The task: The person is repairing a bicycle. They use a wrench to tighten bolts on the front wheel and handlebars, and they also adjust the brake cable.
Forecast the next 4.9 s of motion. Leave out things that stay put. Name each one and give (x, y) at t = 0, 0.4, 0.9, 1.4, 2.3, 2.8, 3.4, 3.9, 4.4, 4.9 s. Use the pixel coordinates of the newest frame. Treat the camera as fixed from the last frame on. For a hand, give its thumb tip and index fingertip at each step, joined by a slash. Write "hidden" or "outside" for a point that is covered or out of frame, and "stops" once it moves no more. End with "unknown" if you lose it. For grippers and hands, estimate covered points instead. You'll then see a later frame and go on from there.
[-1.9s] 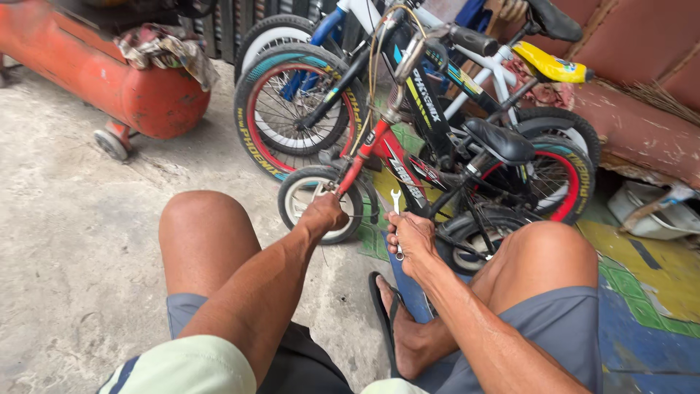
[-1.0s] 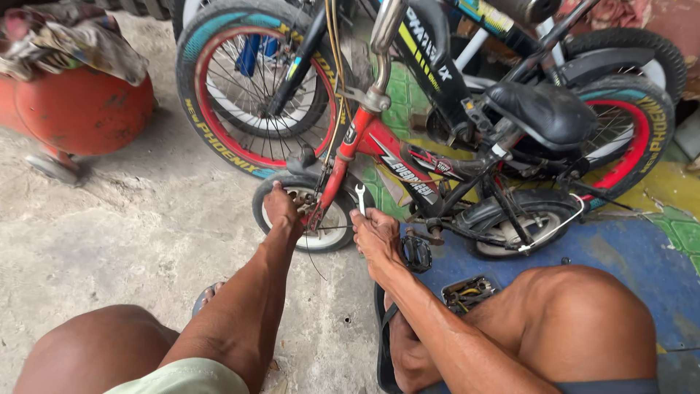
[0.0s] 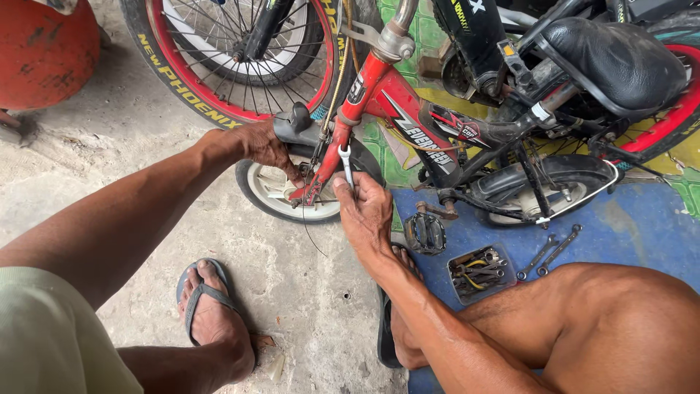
silver combination wrench: (350, 178) (351, 182) (352, 180) (355, 166) (340, 181) (340, 177) (355, 167) (358, 158) (382, 152) (367, 147)
left hand: (300, 185)/(321, 158) (313, 176)/(331, 152) (311, 175)/(328, 147) (308, 181)/(322, 151) (310, 175)/(320, 145) (312, 175)/(321, 144) (313, 176)/(323, 144) (316, 170)/(330, 143) (314, 177)/(329, 147) (313, 178)/(324, 149)
right hand: (338, 183)/(336, 184) (339, 185)/(337, 185) (343, 185)/(339, 185) (345, 167)/(339, 175) (316, 173)/(317, 181) (315, 173)/(318, 185) (354, 164)/(335, 177) (355, 163)/(341, 165) (388, 146)/(376, 152) (364, 144)/(360, 145)

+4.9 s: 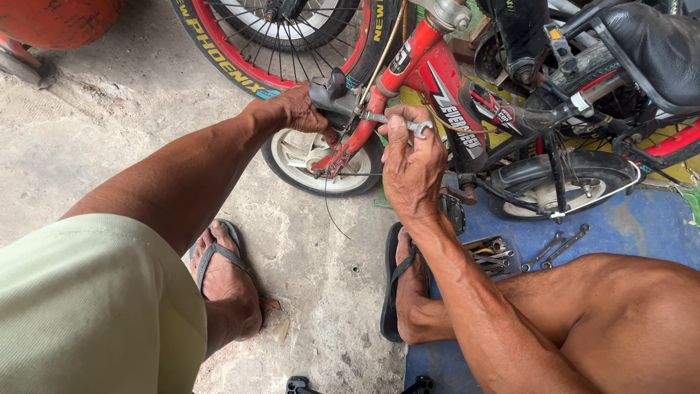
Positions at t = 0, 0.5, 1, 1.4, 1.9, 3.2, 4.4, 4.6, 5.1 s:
silver combination wrench: (396, 123) (393, 129) (408, 93) (398, 123) (399, 99) (400, 115) (400, 104) (404, 89) (399, 91)
right hand: (394, 119)/(389, 119) (391, 123)/(387, 117) (408, 75)/(404, 92) (399, 121)/(395, 114) (398, 90)/(393, 95) (398, 108)/(394, 106) (402, 89)/(393, 103) (406, 70)/(396, 93) (402, 73)/(389, 93)

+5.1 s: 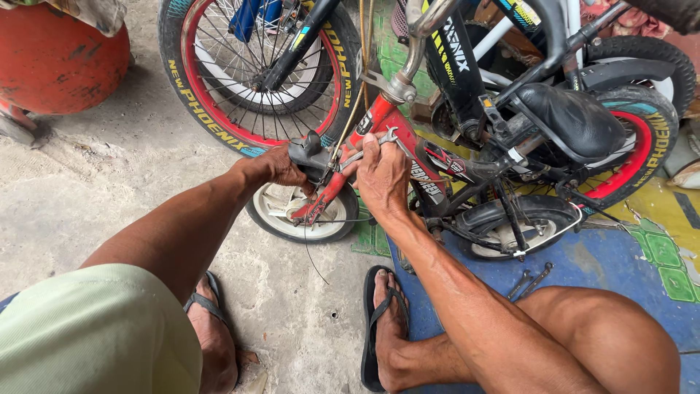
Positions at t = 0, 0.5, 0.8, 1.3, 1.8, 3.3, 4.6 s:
silver combination wrench: (366, 151) (347, 198) (343, 206) (344, 204) (348, 205) (346, 206) (366, 175)
right hand: (368, 136)/(358, 152) (334, 191)/(330, 200) (330, 189)/(329, 186) (332, 183)/(326, 190) (342, 197)/(338, 204) (343, 210)/(345, 205) (363, 165)/(359, 169)

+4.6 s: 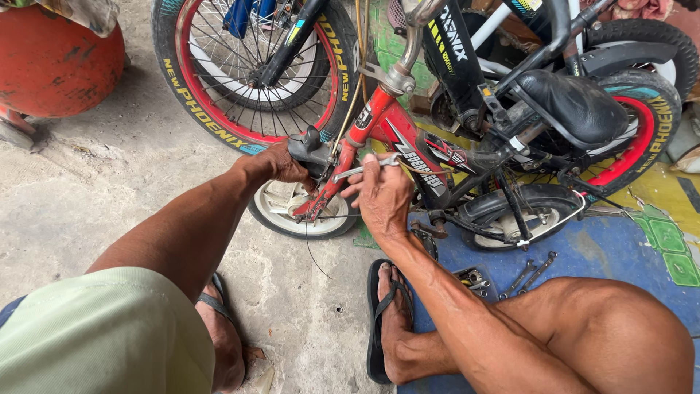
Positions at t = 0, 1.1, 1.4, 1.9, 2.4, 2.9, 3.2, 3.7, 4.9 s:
silver combination wrench: (366, 167) (364, 164) (352, 193) (353, 187) (358, 189) (345, 206) (343, 210) (358, 168) (350, 170)
right hand: (364, 157)/(360, 162) (360, 159)/(356, 165) (349, 194)/(347, 186) (349, 181)/(347, 181) (357, 185)/(355, 182) (342, 211)/(342, 199) (338, 214)/(338, 201) (357, 161)/(357, 166) (349, 161)/(343, 165)

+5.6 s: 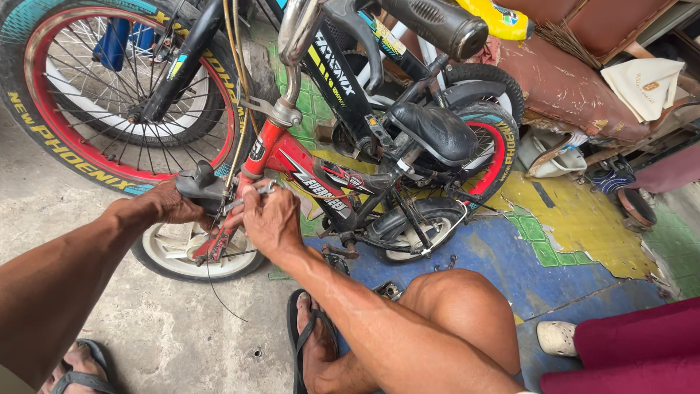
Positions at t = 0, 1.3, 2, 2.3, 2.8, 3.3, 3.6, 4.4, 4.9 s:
silver combination wrench: (249, 198) (249, 231) (239, 235) (236, 230) (248, 211) (279, 222) (370, 303) (372, 281) (371, 298)
left hand: (215, 235)/(222, 212) (212, 236)/(217, 214) (212, 231)/(222, 214) (210, 236)/(217, 213) (216, 235)/(219, 212) (207, 238)/(214, 195) (208, 230)/(198, 177) (283, 233)/(235, 198) (228, 226)/(222, 231)
right hand: (244, 187)/(242, 199) (241, 227)/(238, 218) (232, 235)/(232, 224) (239, 235)/(239, 233) (244, 212)/(240, 219) (287, 230)/(284, 237) (370, 279)/(363, 281) (377, 260)/(368, 261) (379, 280)/(368, 278)

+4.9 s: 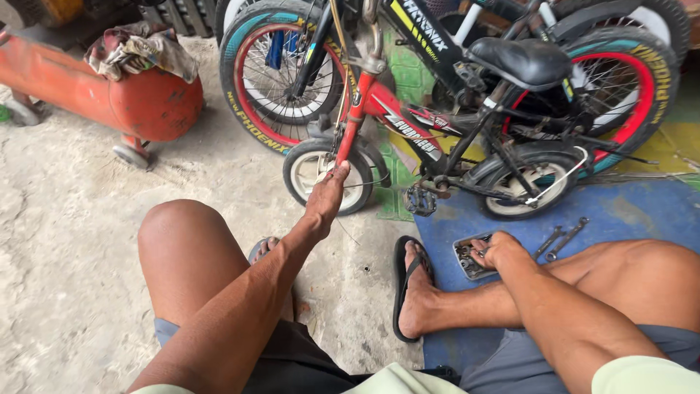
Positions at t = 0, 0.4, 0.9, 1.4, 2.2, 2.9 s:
left hand: (348, 164)/(346, 175) (327, 169)/(332, 183) (397, 167)/(363, 124) (430, 171)/(410, 120) (438, 190)/(424, 138) (448, 247)/(463, 227)
right hand: (490, 235)/(479, 232) (499, 241)/(486, 240) (472, 164)/(499, 143) (492, 182)/(529, 148) (493, 198)/(525, 164) (451, 213)/(440, 188)

